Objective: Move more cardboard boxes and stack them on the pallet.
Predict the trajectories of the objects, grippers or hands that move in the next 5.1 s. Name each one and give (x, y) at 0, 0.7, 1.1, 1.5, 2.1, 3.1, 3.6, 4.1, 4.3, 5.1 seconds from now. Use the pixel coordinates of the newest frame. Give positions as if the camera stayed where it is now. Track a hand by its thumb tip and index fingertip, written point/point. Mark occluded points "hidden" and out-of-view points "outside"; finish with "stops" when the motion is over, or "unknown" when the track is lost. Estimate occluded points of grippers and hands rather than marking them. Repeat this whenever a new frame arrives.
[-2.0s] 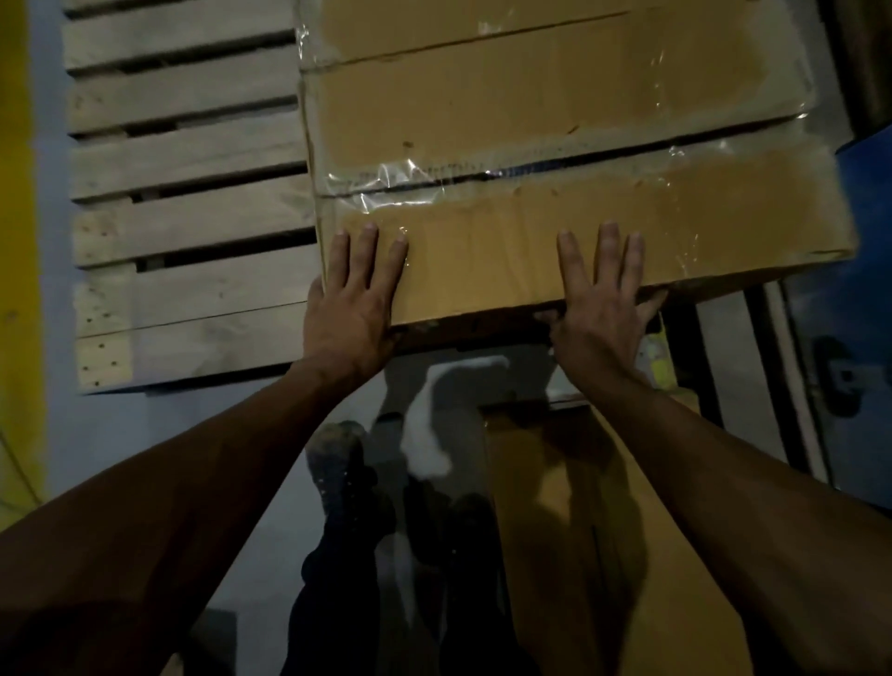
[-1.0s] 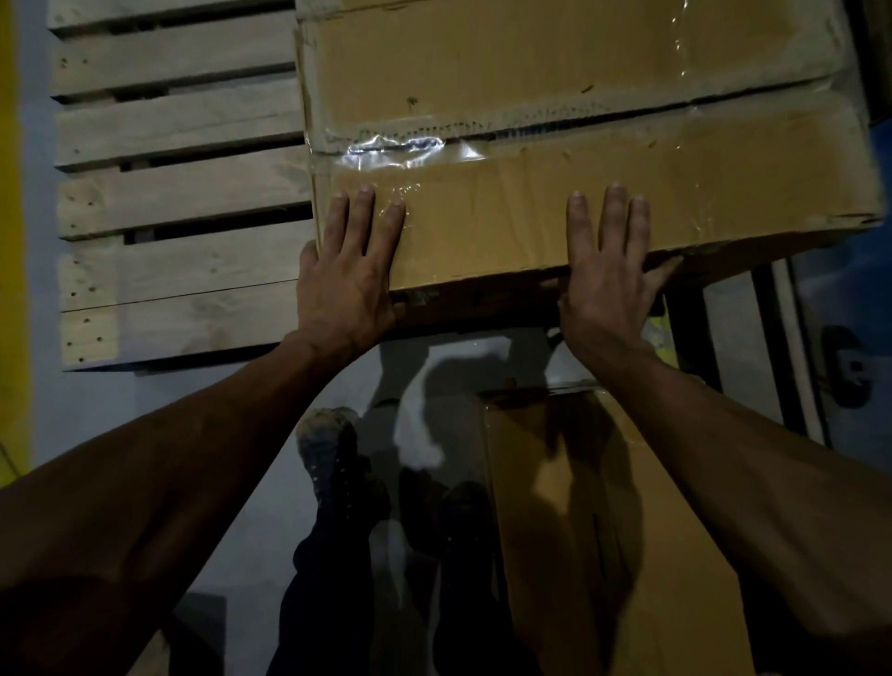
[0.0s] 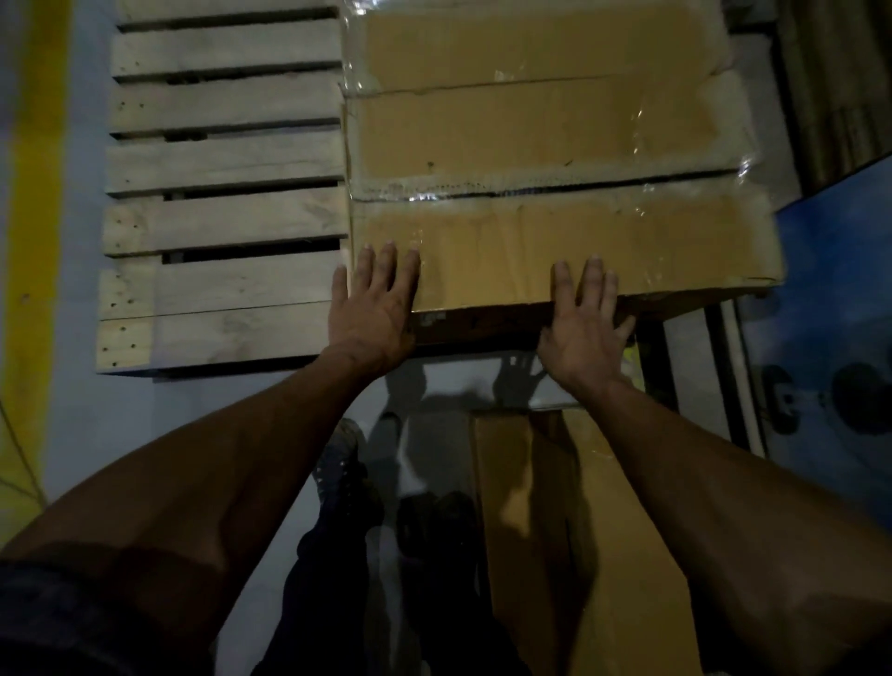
left hand: (414, 322)/(406, 242) (280, 566)/(228, 399) (203, 494)/(196, 285) (297, 176)/(369, 71) outside unknown
right hand: (546, 331)/(567, 260) (523, 573)/(574, 452) (592, 552)/(652, 412) (576, 416)/(678, 383) outside unknown

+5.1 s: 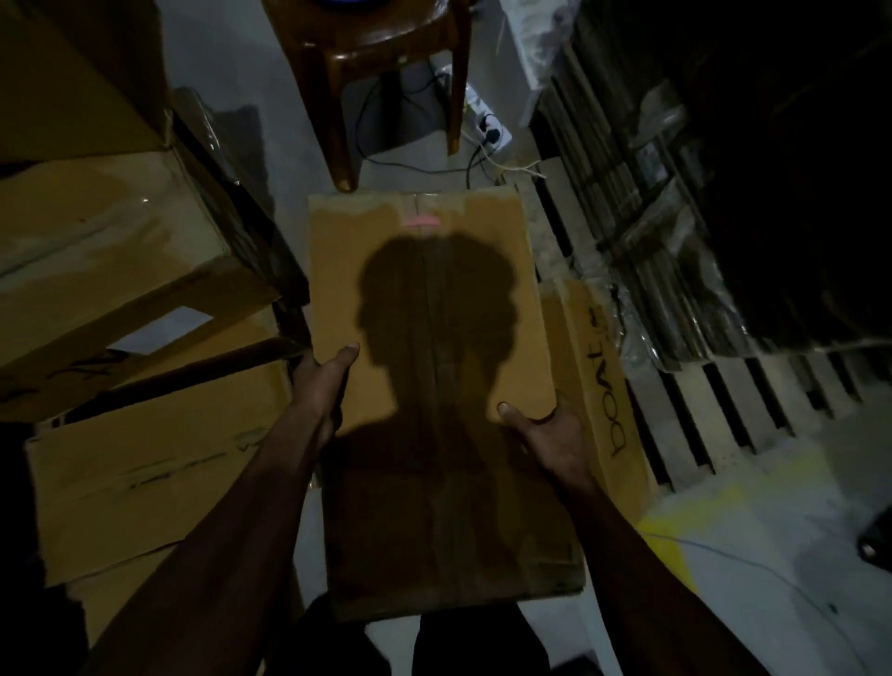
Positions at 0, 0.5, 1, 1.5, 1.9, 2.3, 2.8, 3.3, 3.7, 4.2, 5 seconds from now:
cardboard box with pink tape mark: (438, 397) (502, 585) outside outside outside outside outside outside outside hidden outside
left hand: (353, 343)/(337, 340) (414, 495)/(385, 448) outside outside outside outside outside unknown
right hand: (495, 407)/(536, 395) outside outside outside outside outside outside unknown

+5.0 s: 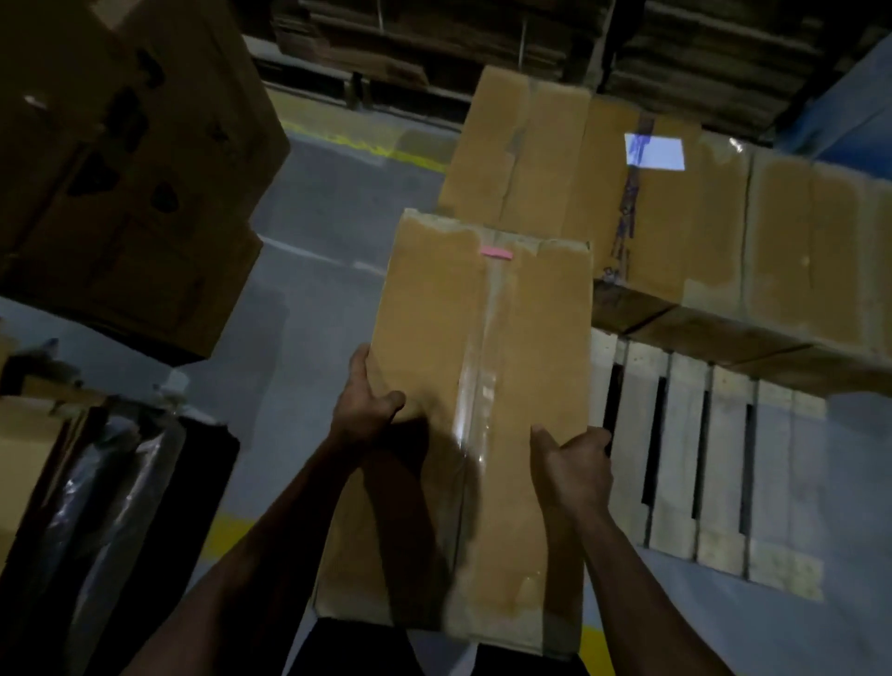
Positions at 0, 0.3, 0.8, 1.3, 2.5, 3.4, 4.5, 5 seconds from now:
cardboard box with pink tape mark: (474, 418) (461, 410) (457, 386) (459, 378) (461, 368) (460, 350) (464, 344) (463, 343)
left hand: (406, 398)/(374, 350) (404, 378)/(380, 339) (407, 372)/(388, 335) (411, 361)/(394, 326) (417, 361)/(392, 332) (369, 461)/(380, 427) (365, 461)/(383, 417) (374, 466)/(376, 439)
right hand: (542, 424)/(579, 432) (503, 415)/(531, 426) (492, 400)/(517, 407) (494, 389)/(518, 395) (490, 394)/(530, 386) (468, 506)/(493, 465) (474, 495)/(495, 452) (464, 500)/(485, 474)

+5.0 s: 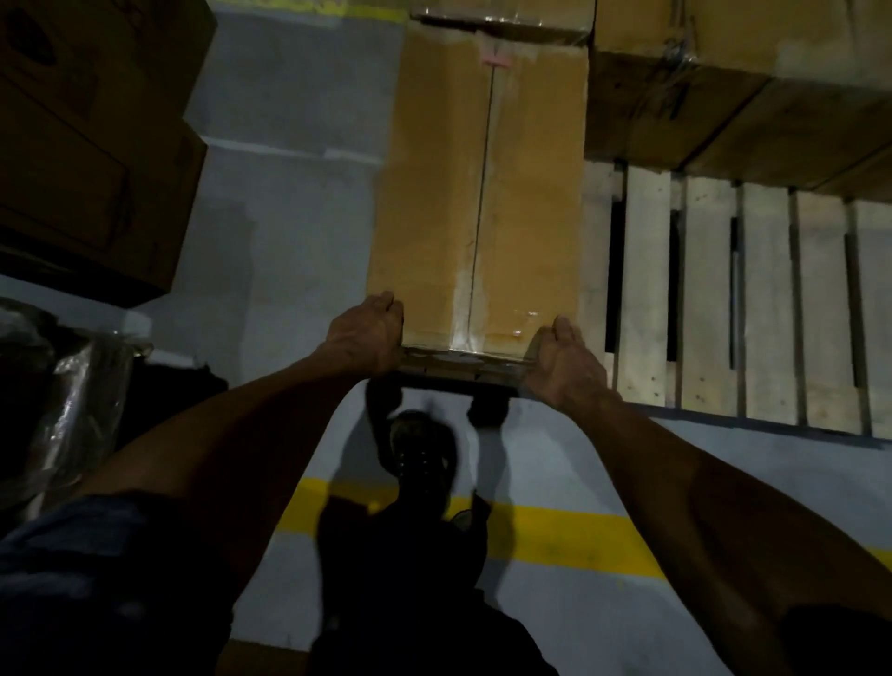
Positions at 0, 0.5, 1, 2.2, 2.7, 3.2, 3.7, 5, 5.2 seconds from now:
left hand: (392, 344)/(388, 313) (435, 421)/(414, 394) (483, 394)/(444, 293) outside outside outside outside outside outside
right hand: (524, 369)/(546, 335) (572, 479)/(597, 445) (702, 526)/(721, 446) outside outside outside outside outside outside

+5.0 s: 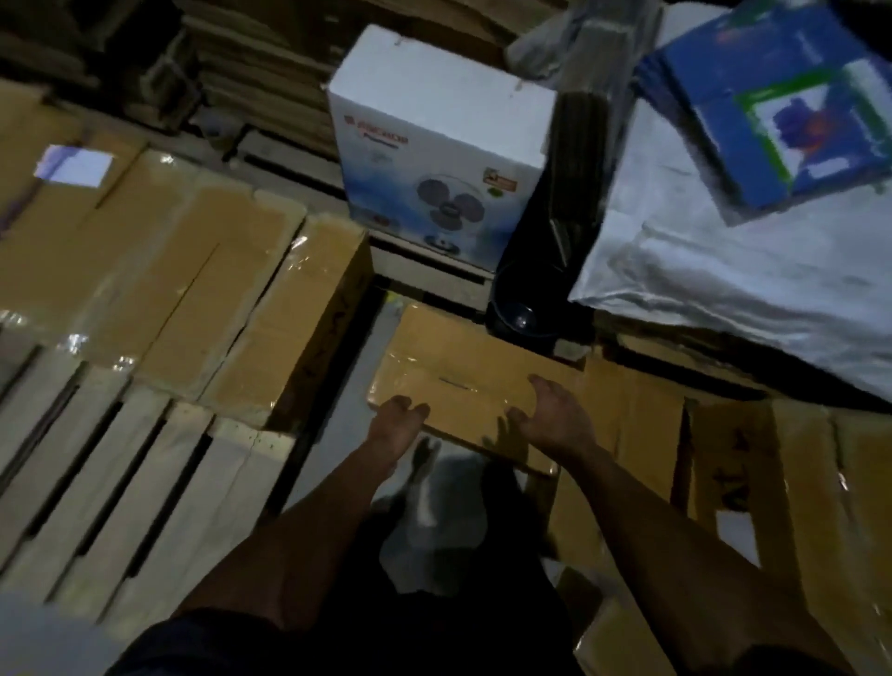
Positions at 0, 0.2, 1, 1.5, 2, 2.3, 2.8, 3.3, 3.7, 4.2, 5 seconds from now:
cardboard box with clear tape and dark slit: (471, 383) (471, 383) (471, 393) (464, 379) (467, 346) (446, 342) (183, 432) outside outside outside outside
left hand: (427, 404)/(410, 403) (434, 392)/(425, 406) (439, 389)/(425, 422) (435, 391)/(426, 417) (424, 359)/(391, 373) (375, 347)/(296, 333) (6, 432)/outside outside unknown
right hand: (507, 406)/(533, 375) (510, 376)/(525, 345) (466, 357)/(470, 332) (476, 342)/(481, 313) (509, 314)/(530, 279) (498, 336)/(565, 261) (260, 389)/(334, 269) outside outside outside outside

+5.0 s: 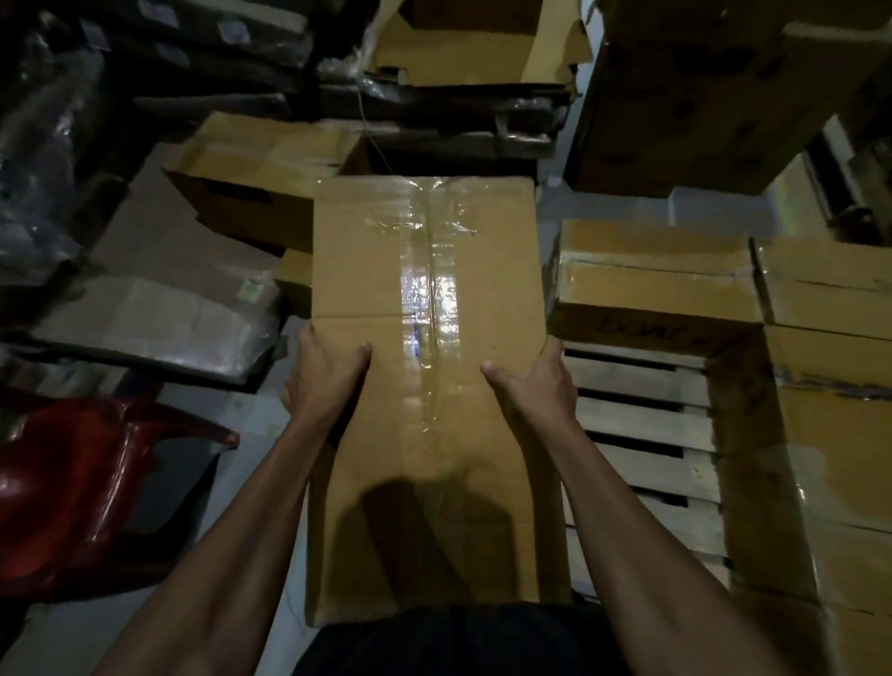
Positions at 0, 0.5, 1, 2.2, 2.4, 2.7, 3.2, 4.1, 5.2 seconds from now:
cardboard box with clear tape and dark slit: (432, 390) (535, 262) (622, 204) (645, 313) (628, 336) (628, 349) (647, 357) (650, 360) (641, 352)
left hand: (371, 339)/(318, 319) (510, 209)/(482, 178) (622, 151)/(614, 125) (661, 279)/(671, 265) (641, 305)/(658, 290) (635, 318)/(654, 303) (656, 326)/(663, 317) (650, 332)/(676, 309) (550, 318)/(592, 302)
right hand: (485, 361)/(538, 337) (579, 262)/(642, 269) (661, 216)/(725, 250) (656, 336)/(683, 386) (641, 359)/(662, 406) (635, 367)/(657, 413) (652, 381)/(673, 422) (645, 383)/(672, 414) (568, 375)/(590, 406)

